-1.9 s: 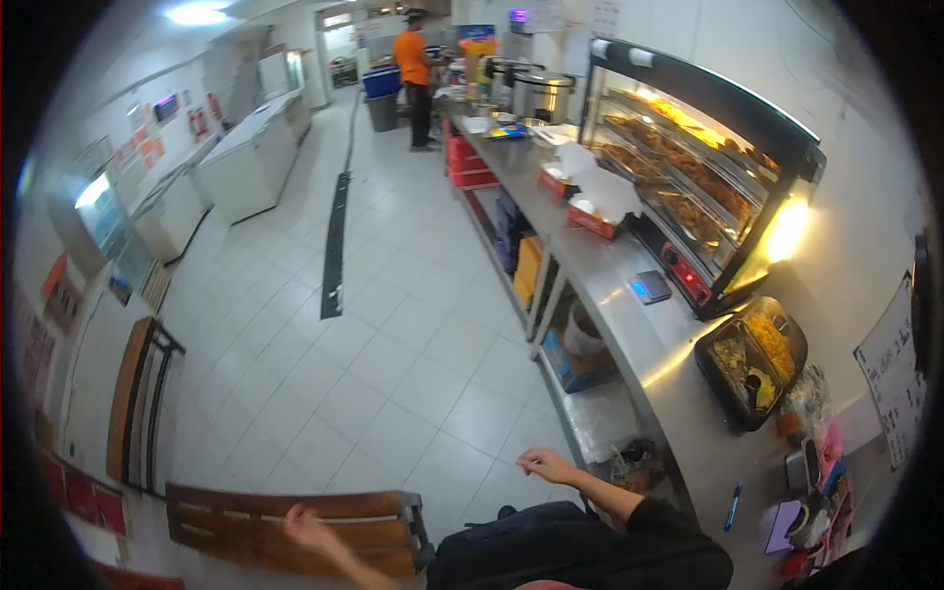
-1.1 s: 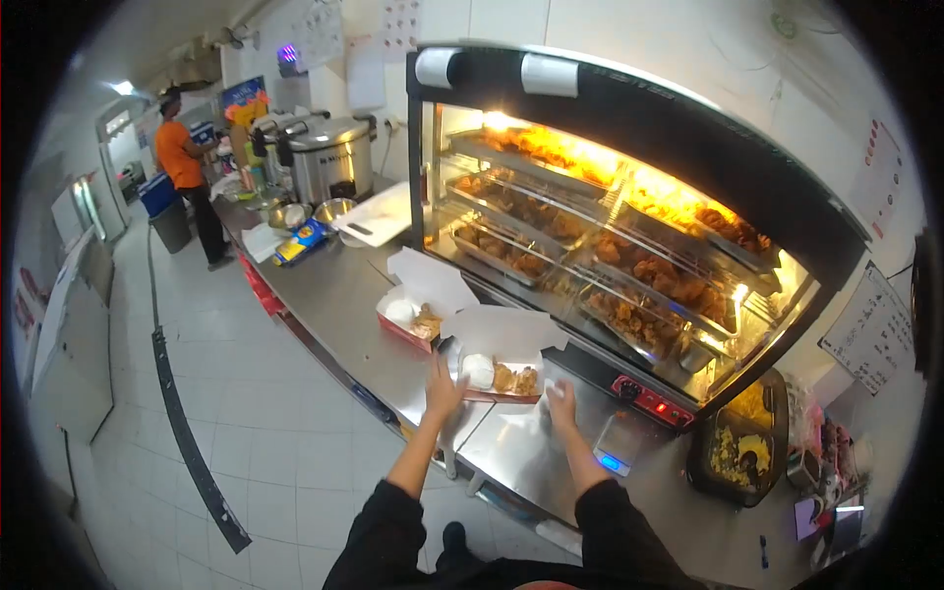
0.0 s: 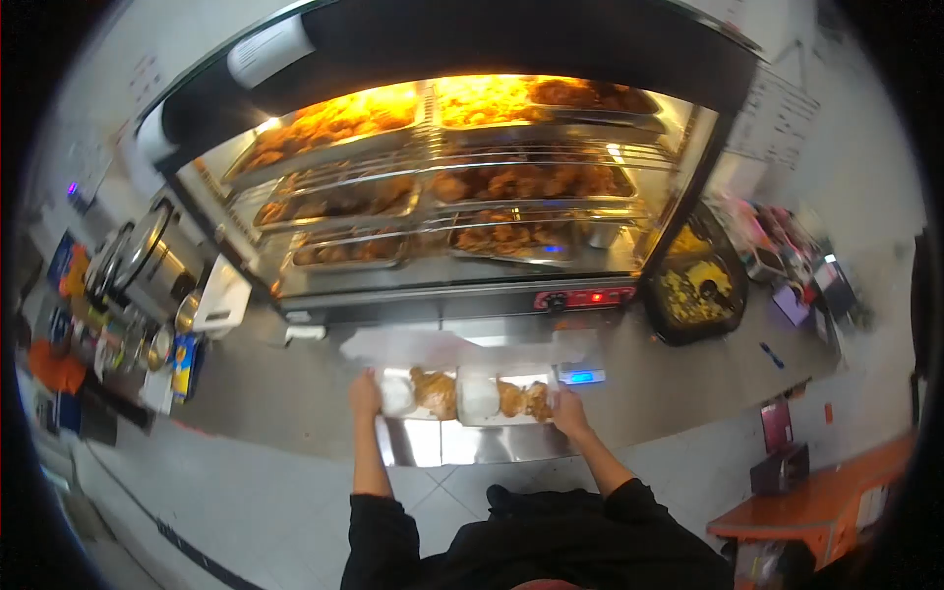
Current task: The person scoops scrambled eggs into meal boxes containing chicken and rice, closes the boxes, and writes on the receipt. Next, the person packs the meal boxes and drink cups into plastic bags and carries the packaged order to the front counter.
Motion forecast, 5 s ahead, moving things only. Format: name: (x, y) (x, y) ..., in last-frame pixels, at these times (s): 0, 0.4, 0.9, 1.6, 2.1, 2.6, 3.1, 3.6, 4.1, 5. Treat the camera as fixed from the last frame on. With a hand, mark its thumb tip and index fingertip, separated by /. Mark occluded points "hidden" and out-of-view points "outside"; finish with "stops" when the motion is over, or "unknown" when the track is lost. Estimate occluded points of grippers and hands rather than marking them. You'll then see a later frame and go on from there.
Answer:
red meal box with chicken and rice: (506, 398) (625, 406) (733, 361) (756, 345) (777, 333) stops
red meal box with chicken and rice: (417, 392) (525, 409) (686, 371) (701, 360) (743, 343) (743, 343) (743, 343) (743, 343) (743, 343) (751, 338)
clear sauce packets: hidden hidden hidden hidden hidden hidden hidden (800, 238) (828, 228) (819, 252)
left hand: (372, 372)/(370, 372) (492, 390)/(487, 394) (685, 352)/(674, 356) (707, 345)/(701, 343) (752, 311)/(742, 309) (755, 305)/(743, 304) (756, 301)/(744, 301) (755, 305)/(743, 308) (779, 298)/(766, 298) (768, 312)/(767, 307)
right hand: (554, 396)/(558, 382) (674, 398)/(673, 396) (764, 355)/(761, 355) (776, 333)/(776, 327) (800, 331)/(795, 329) (829, 289)/(830, 276) (814, 256)/(814, 250) (806, 236)/(806, 236) (829, 224)/(829, 227) (784, 307)/(780, 300)

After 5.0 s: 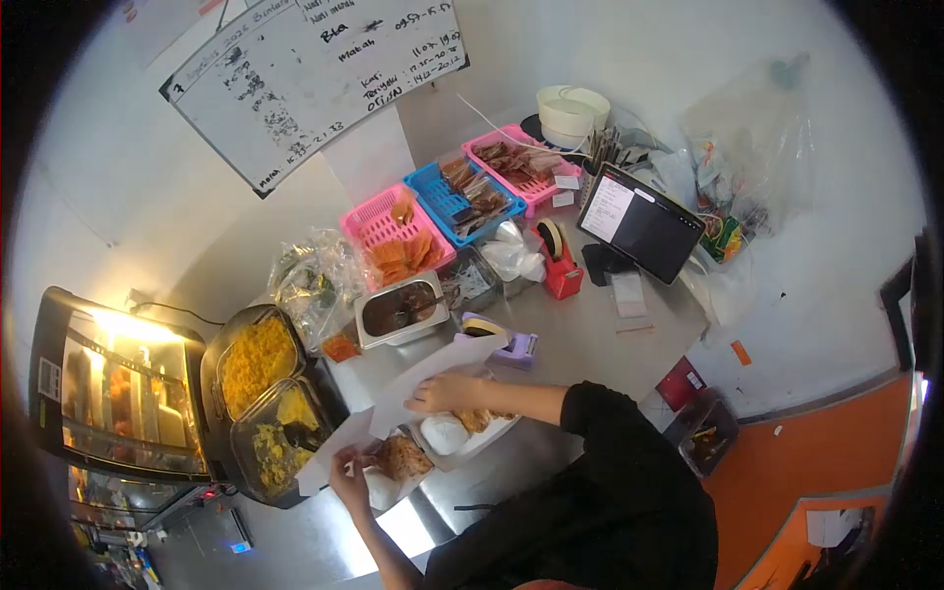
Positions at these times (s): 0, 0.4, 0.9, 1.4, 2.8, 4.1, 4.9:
clear sauce packets: (485, 242) (466, 290) hidden hidden hidden hidden hidden
left hand: (359, 460)/(351, 455) (332, 484)/(329, 479) (346, 504)/(344, 499) (351, 526)/(350, 522) (365, 527)/(364, 525) unknown
right hand: (430, 406)/(411, 402) (471, 276)/(456, 266) (487, 166)/(491, 159) (319, 284)/(311, 282) (314, 290)/(314, 289) (375, 466)/(383, 451) (344, 471)/(344, 463)

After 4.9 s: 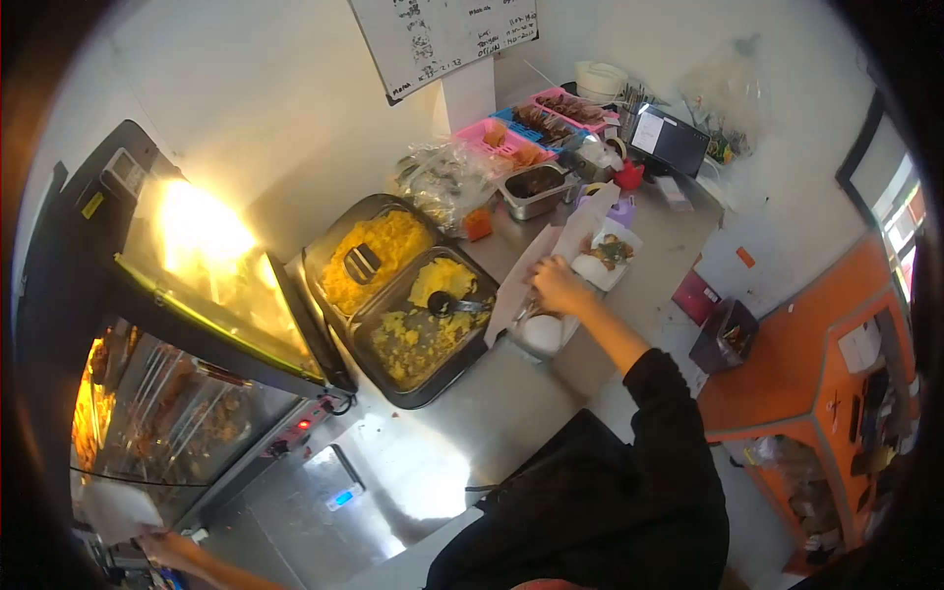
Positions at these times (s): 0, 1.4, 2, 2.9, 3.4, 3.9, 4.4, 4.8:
white paper receipt: (121, 510) (609, 194) (477, 307) (463, 354) (442, 359) (357, 257) (398, 208) (414, 268)
transparent food warmer lid: (398, 295) (398, 295) (373, 298) (358, 275) (360, 258) (314, 200) (360, 171) (353, 229)
left hand: (148, 525)/(137, 521) (590, 185)/(590, 158) (436, 332)/(440, 262) (471, 361)/(457, 342) (424, 371)/(419, 356) (333, 265)/(337, 241) (384, 201)/(389, 197) (396, 265)/(407, 257)
right hand: (537, 291)/(536, 283) (644, 209)/(634, 187) (455, 250)/(459, 278) (401, 223)/(386, 225) (411, 204)/(404, 206) (394, 131)/(393, 137) (456, 135)/(451, 145) (443, 207)/(441, 212)

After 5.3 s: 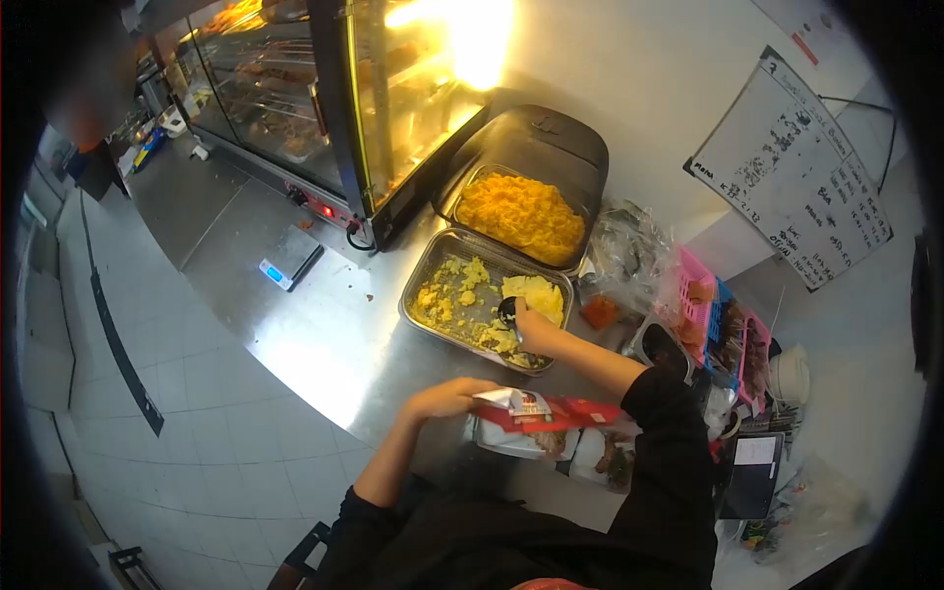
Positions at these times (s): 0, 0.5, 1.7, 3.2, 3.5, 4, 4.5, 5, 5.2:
white paper receipt: (503, 398) (482, 367) (496, 362) (504, 367) (480, 435) (514, 430) (520, 368) (510, 386) (509, 373)
black serving scoop: (510, 311) (530, 334) (534, 314) (538, 341) (588, 349) (571, 419) (593, 394) (555, 290) (534, 290)
left hand: (484, 403)/(505, 389) (480, 360)/(493, 363) (493, 354)/(505, 359) (494, 367)/(507, 369) (468, 441)/(492, 430) (499, 438)/(506, 425) (517, 384)/(536, 363) (502, 371)/(516, 372) (498, 363)/(511, 364)
right hand: (516, 345)/(518, 305) (544, 348)/(549, 327) (546, 336)/(541, 313) (557, 347)/(550, 346) (606, 364)/(603, 372) (575, 443)/(576, 423) (577, 424)/(598, 399) (572, 317)/(568, 287) (545, 309)/(533, 285)

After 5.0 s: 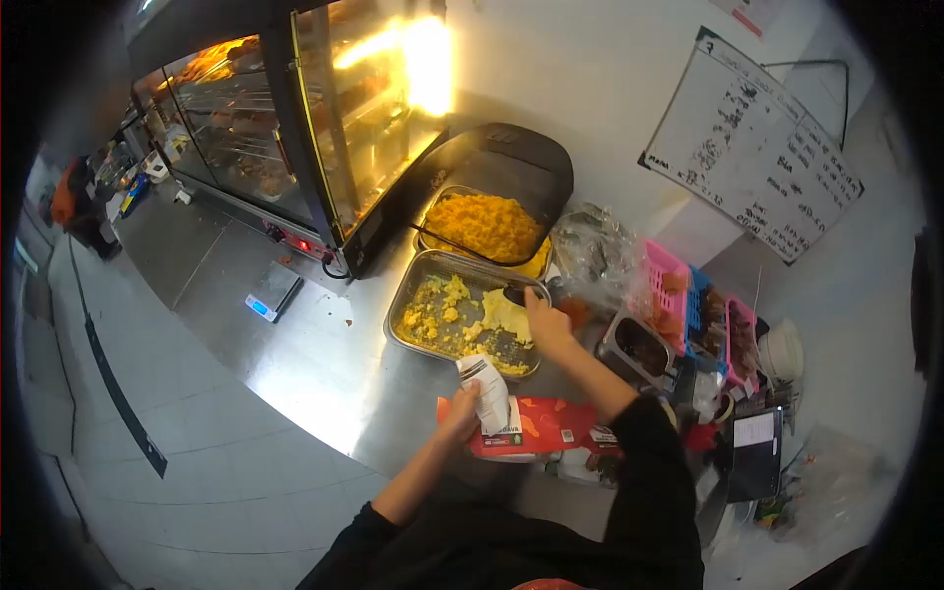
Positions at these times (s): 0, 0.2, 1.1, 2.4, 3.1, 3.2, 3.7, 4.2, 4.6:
red meal box with chicken and rice: (587, 457) (587, 457) (587, 457) (587, 457) (587, 457) (587, 457) (587, 457) (608, 461) (611, 465)
white paper receipt: (485, 392) (483, 380) (487, 385) (483, 383) (486, 380) (486, 380) (425, 400) (589, 485) (590, 453)
black serving scoop: (516, 295) (502, 300) (529, 322) (510, 343) (515, 364) (516, 360) (532, 318) (636, 436) (610, 440)
left hand: (476, 378)/(491, 379) (471, 370)/(485, 372) (472, 373)/(489, 372) (468, 373)/(484, 370) (474, 372)/(490, 369) (474, 372)/(489, 369) (418, 389)/(431, 374) (571, 492)/(588, 466) (577, 461)/(582, 443)
right hand: (538, 319)/(531, 291) (514, 317)/(500, 295) (541, 335)/(529, 317) (528, 336)/(517, 327) (538, 366)/(520, 347) (535, 361)/(520, 347) (555, 330)/(558, 331) (668, 455)/(654, 453) (632, 463)/(625, 450)

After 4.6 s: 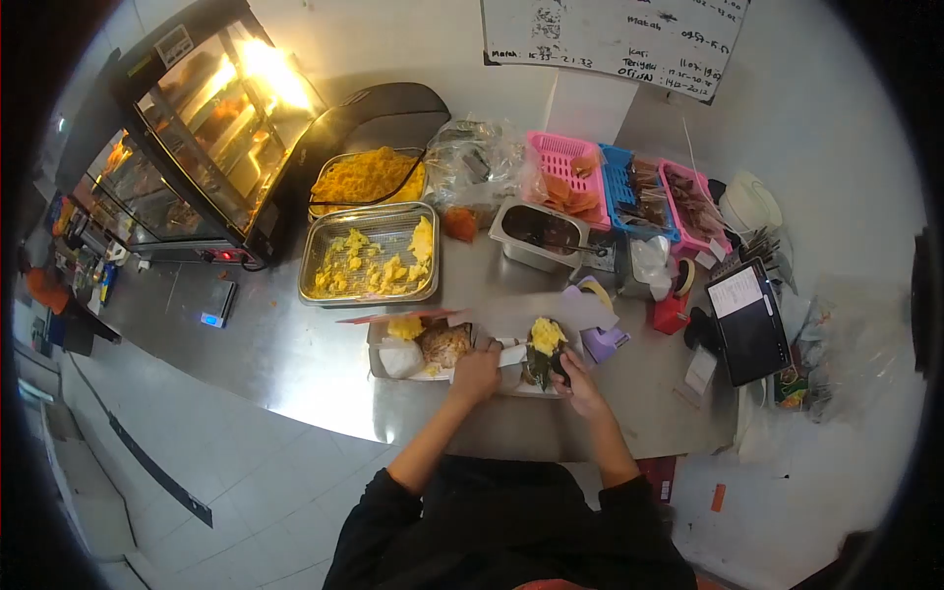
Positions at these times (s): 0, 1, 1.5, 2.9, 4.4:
red meal box with chicken and rice: (540, 364) (521, 387) stops
white paper receipt: (509, 355) (404, 295) (390, 350) (631, 405) (605, 407)
black serving scoop: (547, 341) (428, 244) (407, 265) stops
blue pen: hidden hidden hidden (556, 331) (568, 453)
left hand: (494, 368)/(496, 347) (385, 313)/(396, 298) (383, 348)/(407, 325) (526, 325)/(533, 307) (590, 420)/(585, 424)
right hand: (561, 356)/(556, 345) (439, 247)/(432, 240) (407, 360)/(438, 300) (624, 431)/(635, 409) (597, 440)/(611, 396)

